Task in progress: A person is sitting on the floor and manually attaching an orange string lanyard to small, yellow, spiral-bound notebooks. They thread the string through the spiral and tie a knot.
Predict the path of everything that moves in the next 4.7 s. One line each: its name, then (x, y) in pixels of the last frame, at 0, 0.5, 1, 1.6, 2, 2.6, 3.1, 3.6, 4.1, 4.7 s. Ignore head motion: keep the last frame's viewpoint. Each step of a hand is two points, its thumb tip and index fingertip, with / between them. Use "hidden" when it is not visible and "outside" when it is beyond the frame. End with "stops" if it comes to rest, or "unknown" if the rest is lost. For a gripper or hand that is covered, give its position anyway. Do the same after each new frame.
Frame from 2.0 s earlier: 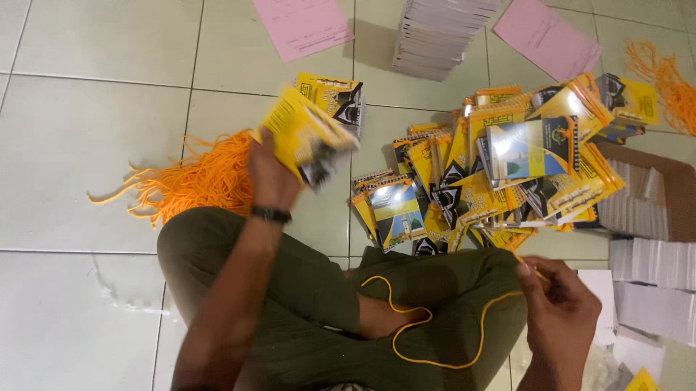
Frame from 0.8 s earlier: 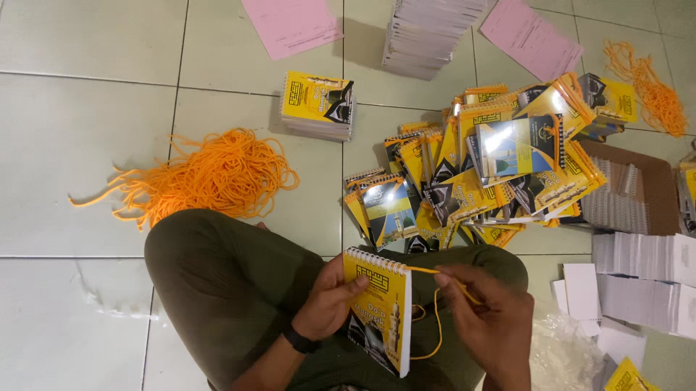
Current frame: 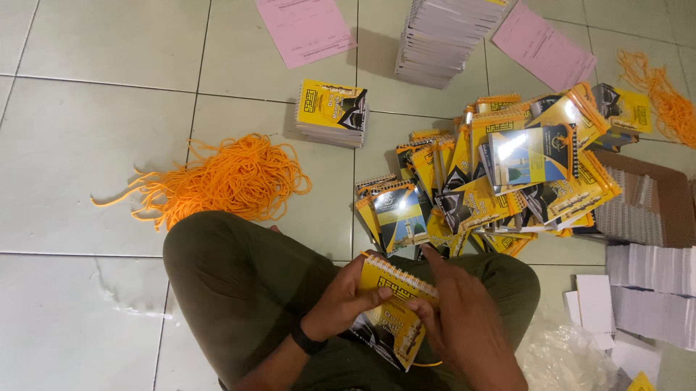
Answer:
yellow spiral notebook: (391, 310) (370, 260) (349, 224) stops
orange string lanyard: (428, 299) (437, 307) (348, 201) (356, 212) (330, 195) stops
left hand: (389, 289)/(389, 272) (319, 201)/(350, 199) (325, 178)/(341, 193) (340, 191)/(345, 187) (374, 213)/(375, 213) (368, 213)/(374, 212) (378, 227)/(381, 227) (378, 215)/(382, 224) (372, 229)/(374, 232) (365, 215)/(371, 213)
right hand: (413, 300)/(429, 248) (387, 234)/(389, 215) (370, 271)/(369, 266) (370, 230)/(373, 231) (384, 219)/(382, 222) (375, 226)/(375, 229) (385, 222)/(382, 222) (391, 214)/(389, 214) (377, 225)/(375, 230) (383, 216)/(378, 220)

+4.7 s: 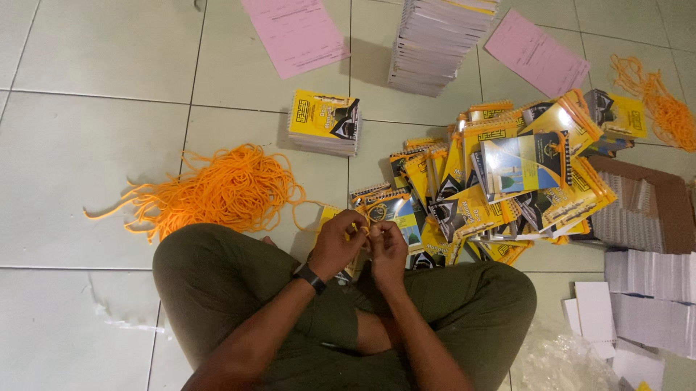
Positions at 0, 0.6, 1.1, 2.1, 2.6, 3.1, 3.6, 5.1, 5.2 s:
yellow spiral notebook: (335, 234) (335, 234) (335, 234) (335, 234) (335, 234) (342, 243) (332, 211) (402, 339) (389, 342)
orange string lanyard: (320, 204) (318, 202) (318, 205) (367, 251) (371, 257) (439, 236) (477, 240) (414, 271) (394, 278)
left hand: (360, 225)/(365, 224) (367, 227)/(372, 222) (369, 236)/(372, 232) (369, 233)/(365, 227) (363, 263)/(362, 253) (346, 229)/(318, 208) (331, 190)/(327, 187) (409, 304)/(399, 315) (407, 308)/(387, 319)
right hand: (377, 227)/(372, 231) (375, 226)/(369, 226) (377, 230)/(371, 231) (374, 237)/(371, 239) (371, 246)/(372, 252) (489, 245)/(480, 249) (627, 289)/(626, 288) (408, 241)/(404, 247) (382, 261)/(381, 270)

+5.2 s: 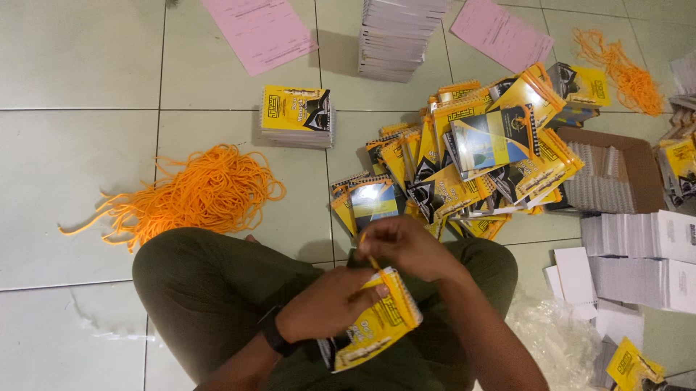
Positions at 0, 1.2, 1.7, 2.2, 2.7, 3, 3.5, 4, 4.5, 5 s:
yellow spiral notebook: (370, 323) (397, 295) (398, 291) (416, 289) (381, 283) (386, 220) (379, 218) stops
orange string lanyard: (375, 263) (397, 267) (404, 265) (427, 253) (376, 239) (379, 187) stops
orange string lanyard: hidden hidden hidden hidden hidden hidden hidden (237, 157) (329, 293) hidden
left hand: (386, 289)/(368, 302) (387, 268)/(390, 274) (392, 256)/(395, 252) (415, 260)/(424, 254) (353, 256)/(356, 256) (362, 214)/(331, 182) (204, 220)/(195, 206) (229, 159)/(237, 159) (386, 322)/(387, 322) (318, 177)/(313, 175)
right hand: (358, 246)/(359, 255) (397, 280)/(408, 256) (409, 268)/(415, 278) (434, 259)/(447, 274) (405, 273)/(404, 261) (402, 219)/(423, 204) (394, 237)/(396, 230) (385, 242)/(380, 234) (450, 255)/(432, 252) unknown

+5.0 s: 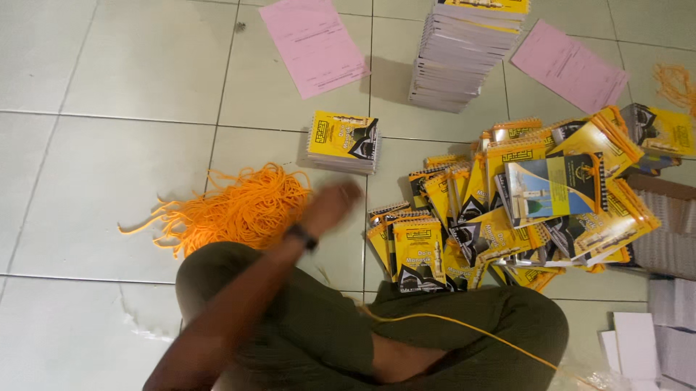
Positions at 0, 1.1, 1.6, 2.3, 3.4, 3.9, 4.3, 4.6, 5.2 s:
yellow spiral notebook: (344, 136) (395, 337) (388, 337) (381, 330) (379, 337) (384, 340) (387, 339) (392, 328) (395, 338)
orange string lanyard: hidden (454, 332) (438, 324) (416, 308) (468, 319) (438, 312) (428, 311) (424, 307) (426, 319)
left hand: (357, 202)/(353, 199) (368, 292)/(377, 293) (370, 293)/(372, 288) (377, 301)/(377, 286) (381, 319)/(369, 282) (382, 315)/(376, 274) (387, 317)/(381, 270) (386, 317)/(379, 268) (393, 321)/(388, 271)

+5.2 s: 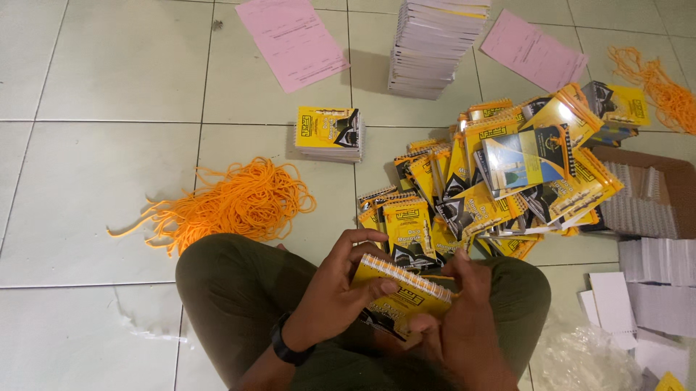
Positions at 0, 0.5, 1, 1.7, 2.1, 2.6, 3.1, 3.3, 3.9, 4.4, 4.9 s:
yellow spiral notebook: (399, 296) (390, 298) (365, 232) (352, 217) stops
orange string lanyard: (424, 283) (387, 274) (343, 199) (343, 193) (361, 230) (374, 235) (378, 241) (382, 241) (381, 260) stops
left hand: (395, 283)/(387, 240) (385, 279)/(388, 254) (274, 177)/(299, 181) (333, 198)/(332, 200) (362, 225)/(363, 223) (378, 241)/(380, 239) (379, 245)/(381, 240) (376, 242)/(381, 238) (386, 252)/(388, 252) (385, 252)/(387, 252) (383, 251)/(383, 249)
right hand: (417, 324)/(456, 252) (415, 293)/(422, 253) (381, 214)/(387, 197) (335, 267)/(339, 272) (386, 244)/(378, 242) (386, 243)/(384, 243) (388, 246)/(386, 247) (389, 244)/(388, 235) (392, 248)/(387, 251) (392, 247)/(387, 249) (392, 248)/(390, 245)

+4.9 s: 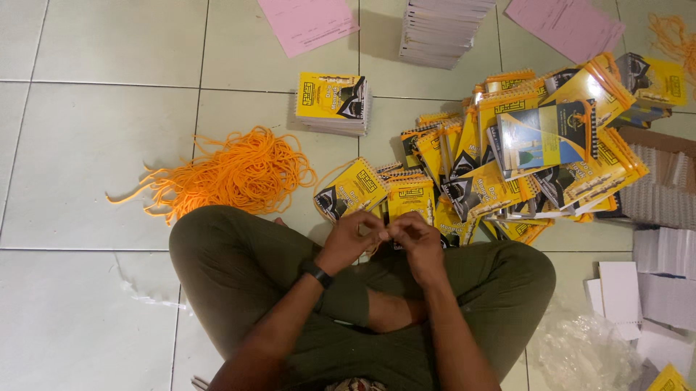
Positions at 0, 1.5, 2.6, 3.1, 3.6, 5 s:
orange string lanyard: (381, 235) (381, 222) (385, 221) (377, 219) (373, 223) (416, 203)
left hand: (383, 229)/(383, 227) (375, 220)/(383, 216) (378, 225)/(384, 219) (376, 221)/(371, 219) (368, 219)/(365, 219) (336, 219)/(332, 195)
right hand: (392, 226)/(390, 223) (389, 214)/(385, 217) (385, 223)/(381, 220) (378, 224)/(377, 222) (374, 225)/(372, 225) (438, 207)/(426, 207)

